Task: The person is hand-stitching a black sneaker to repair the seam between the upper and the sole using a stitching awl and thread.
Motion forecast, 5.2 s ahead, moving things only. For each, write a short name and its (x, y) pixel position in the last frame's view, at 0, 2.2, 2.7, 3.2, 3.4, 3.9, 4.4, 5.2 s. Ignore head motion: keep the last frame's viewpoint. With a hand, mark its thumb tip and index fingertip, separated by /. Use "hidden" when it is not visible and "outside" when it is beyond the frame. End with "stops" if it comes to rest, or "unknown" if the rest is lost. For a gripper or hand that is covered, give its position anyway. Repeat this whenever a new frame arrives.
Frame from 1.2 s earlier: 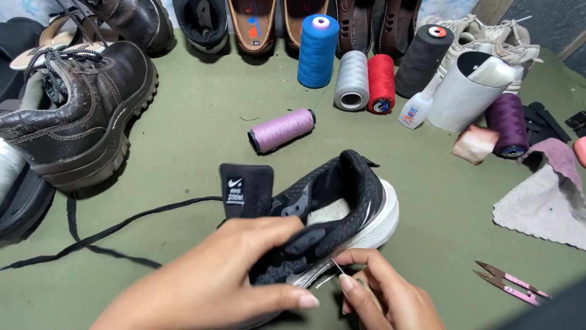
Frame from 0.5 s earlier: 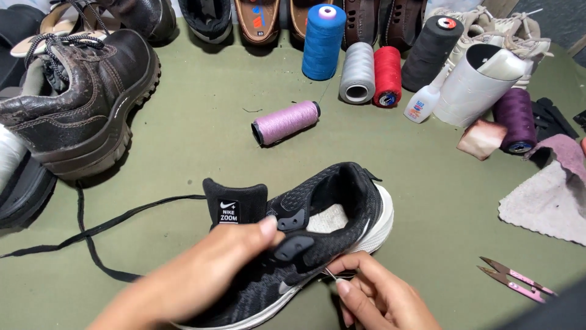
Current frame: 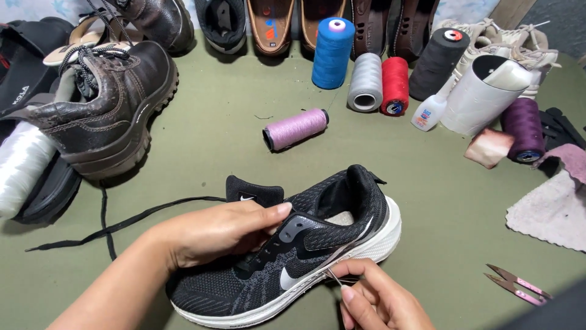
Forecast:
black sneaker with white sole: (288, 255) (301, 258) (295, 258) (287, 232) (288, 204) (286, 207) (289, 205) (285, 200)
wooden-handled stitching awl: (348, 293) hidden hidden (360, 283) (357, 270) (345, 268) (349, 280) (345, 267)
left hand: (290, 207)/(255, 234) (279, 292)/(292, 313) (305, 297)/(298, 306) (330, 281)/(318, 247) (319, 246)/(303, 229) (310, 245)/(298, 239) (309, 242)/(303, 234) (313, 229)/(306, 224)

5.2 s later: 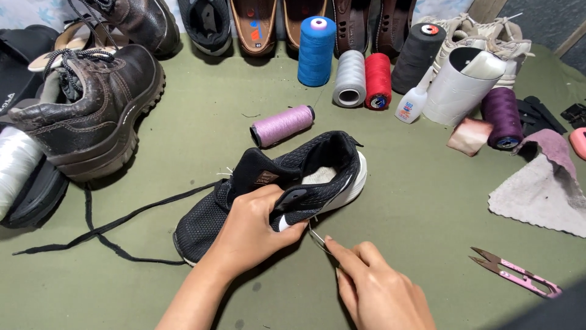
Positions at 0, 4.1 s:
black sneaker with white sole: (273, 194) (286, 209)
wooden-handled stitching awl: (335, 258) (448, 269)
left hand: (302, 221)/(295, 217) (291, 220)/(269, 217)

